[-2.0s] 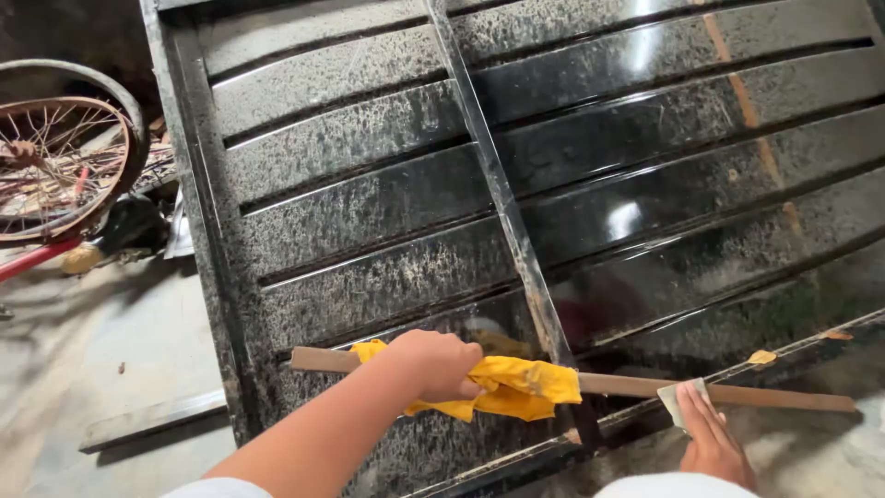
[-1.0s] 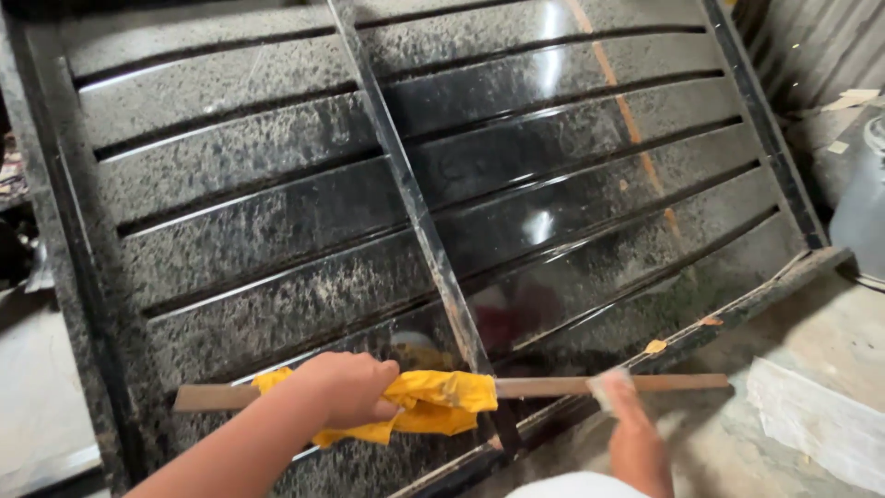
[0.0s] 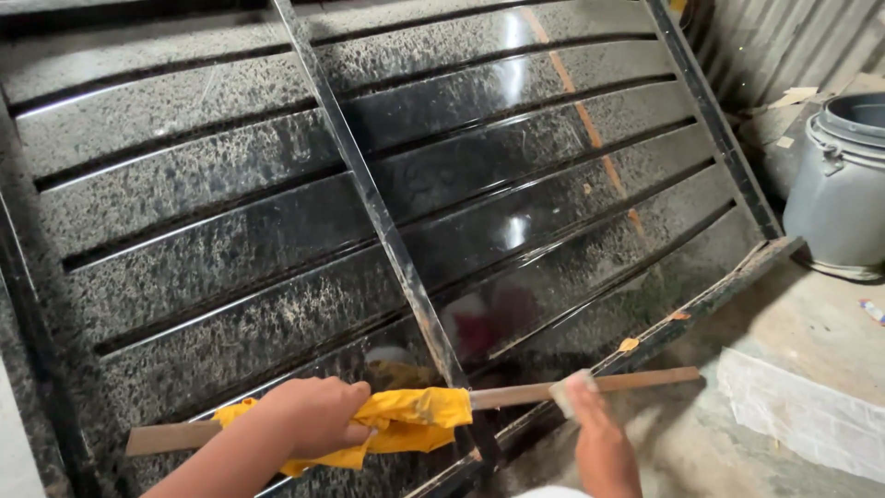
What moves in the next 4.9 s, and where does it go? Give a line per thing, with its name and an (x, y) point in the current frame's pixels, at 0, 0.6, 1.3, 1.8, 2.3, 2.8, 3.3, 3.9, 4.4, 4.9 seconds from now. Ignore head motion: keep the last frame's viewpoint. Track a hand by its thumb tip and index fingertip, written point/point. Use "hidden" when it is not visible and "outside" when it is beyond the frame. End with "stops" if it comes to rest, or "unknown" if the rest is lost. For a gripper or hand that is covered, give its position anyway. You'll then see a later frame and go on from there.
small piece of sandpaper: (570, 393) (587, 385) (595, 380) (580, 391) (581, 391) (607, 394) (560, 386) (565, 392) (559, 396) (611, 388)
right hand: (600, 416)/(590, 380) (614, 418)/(605, 381) (620, 410)/(609, 371) (603, 424)/(583, 383) (610, 424)/(605, 382) (619, 425)/(604, 386) (583, 413)/(565, 376) (585, 423)/(572, 383) (590, 423)/(579, 386) (619, 417)/(611, 382)

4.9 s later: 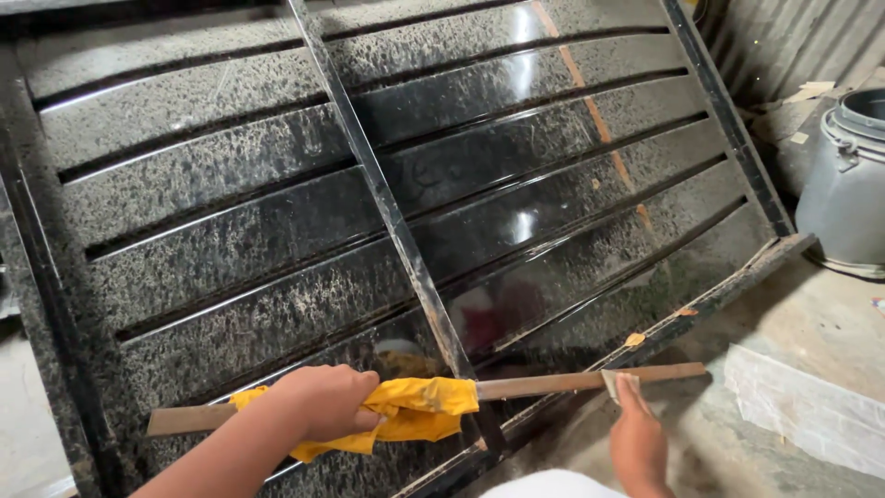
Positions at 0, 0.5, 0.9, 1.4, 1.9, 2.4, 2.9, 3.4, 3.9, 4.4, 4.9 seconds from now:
small piece of sandpaper: (617, 385) (593, 384) (601, 382) (599, 379) (583, 384) (575, 390) (581, 391) (576, 389) (567, 393) (588, 382) (604, 382)
right hand: (625, 414)/(617, 379) (603, 422)/(586, 385) (618, 415)/(613, 377) (606, 406)/(589, 371) (603, 421)/(579, 378) (597, 422)/(576, 382) (603, 420)/(583, 382) (598, 420)/(578, 383) (592, 420)/(576, 385) (614, 412)/(601, 377) (614, 403)/(592, 371)

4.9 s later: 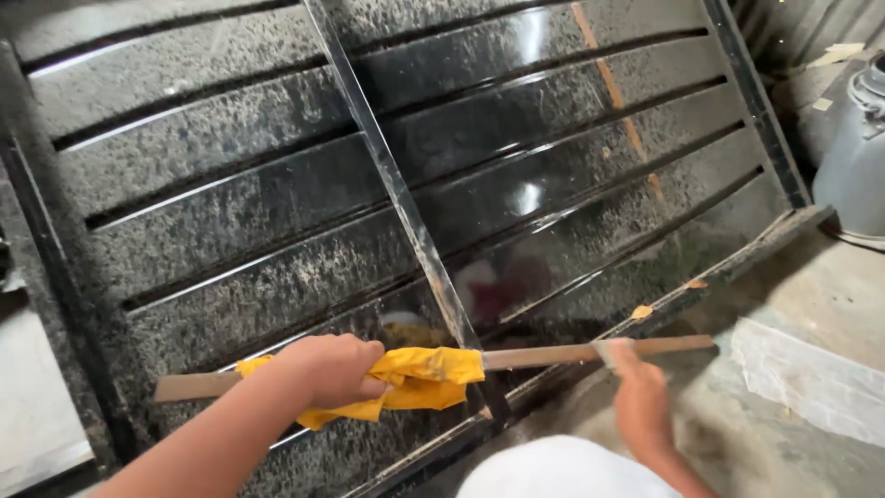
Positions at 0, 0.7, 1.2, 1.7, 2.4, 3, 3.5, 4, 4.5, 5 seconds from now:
small piece of sandpaper: (610, 353) (628, 342) (604, 347) (600, 357) (574, 365) (563, 362) (540, 359) (544, 352) (553, 351) (581, 350)
right hand: (619, 374)/(598, 342) (653, 374)/(640, 335) (626, 384)/(601, 349) (639, 374)/(618, 346) (603, 394)/(580, 359) (585, 394)/(564, 356) (565, 387)/(543, 347) (568, 373)/(556, 338) (573, 378)/(552, 340) (601, 375)/(578, 337)

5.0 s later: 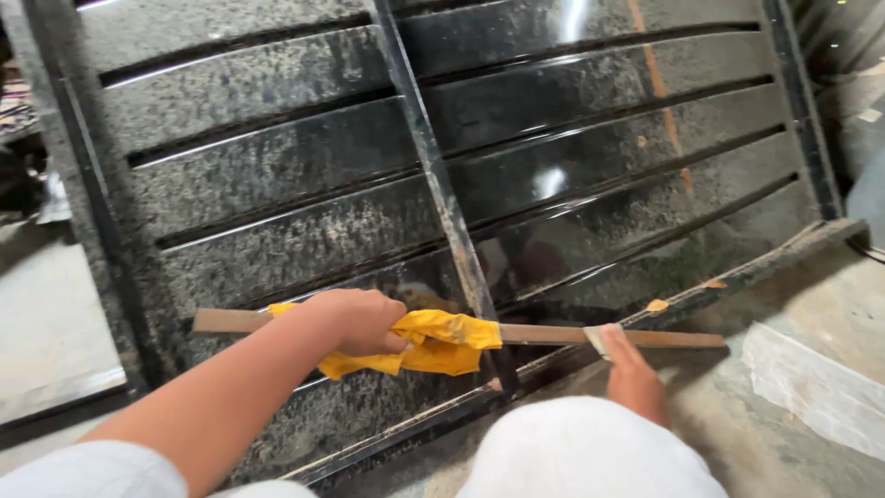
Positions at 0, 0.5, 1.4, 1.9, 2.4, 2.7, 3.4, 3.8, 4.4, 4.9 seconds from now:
small piece of sandpaper: (600, 340) (622, 342) (561, 348) (566, 350) (607, 344) (597, 347) (625, 339) (643, 342) (624, 340) (629, 347)
right hand: (618, 366)/(598, 327) (623, 362)/(620, 334) (587, 372)/(570, 336) (587, 376)/(570, 338) (621, 369)/(598, 333) (620, 378)/(595, 336) (640, 368)/(621, 334) (653, 370)/(645, 333) (629, 370)/(605, 332) (652, 372)/(639, 332)

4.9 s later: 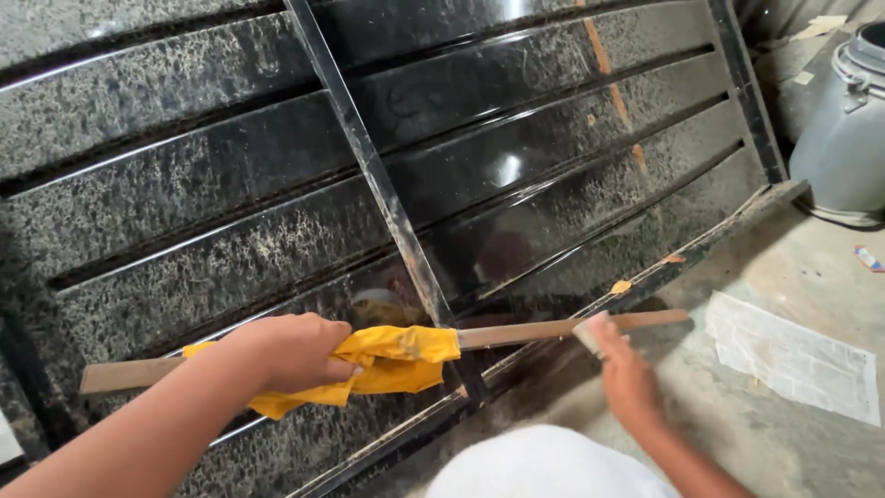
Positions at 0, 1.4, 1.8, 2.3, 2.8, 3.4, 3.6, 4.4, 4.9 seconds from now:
small piece of sandpaper: (590, 333) (599, 332) (621, 327) (621, 337) (631, 326) (585, 326) (617, 320) (620, 327) (585, 323)
right hand: (615, 356)/(599, 317) (626, 358)/(604, 319) (637, 345)/(628, 313) (638, 362)/(633, 325) (634, 342)/(626, 309) (606, 347)/(592, 311) (627, 348)/(620, 310) (626, 351)/(612, 311) (610, 339)/(599, 306)

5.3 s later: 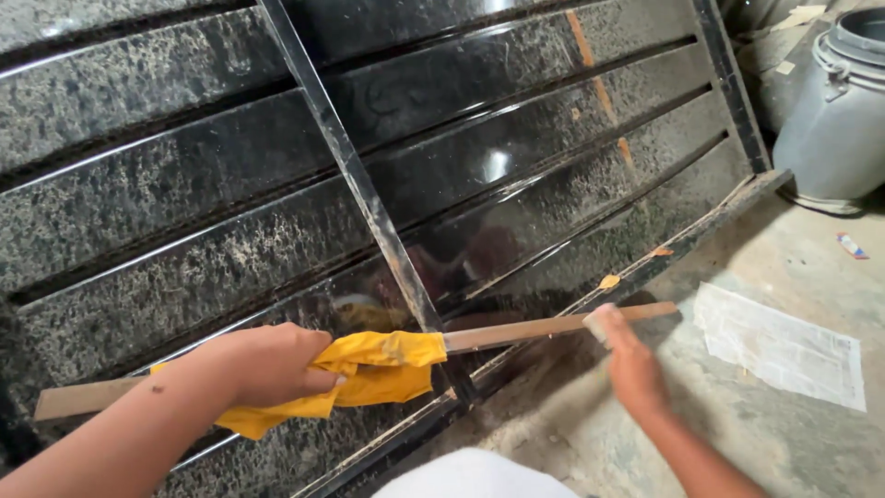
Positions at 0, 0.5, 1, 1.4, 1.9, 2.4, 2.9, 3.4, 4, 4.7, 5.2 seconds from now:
small piece of sandpaper: (599, 322) (591, 316) (592, 308) (627, 312) (596, 326) (629, 327) (569, 341) (616, 320) (608, 323) (606, 324) (585, 327)
left hand: (335, 387)/(315, 366) (337, 384)/(318, 365) (336, 381)/(319, 360) (340, 380)/(319, 361) (339, 381)/(319, 364) (340, 385)/(316, 367) (323, 394)/(311, 372) (337, 383)/(308, 369) (312, 393)/(314, 372) (333, 387)/(311, 366) (303, 390)/(324, 378)
right hand: (619, 344)/(606, 308) (611, 345)/(596, 309) (621, 337)/(598, 304) (638, 337)/(623, 302) (623, 349)/(607, 311) (635, 347)/(622, 313) (603, 356)/(581, 321) (625, 346)/(609, 311) (617, 339)/(604, 309) (629, 344)/(614, 311) (613, 344)/(595, 310)

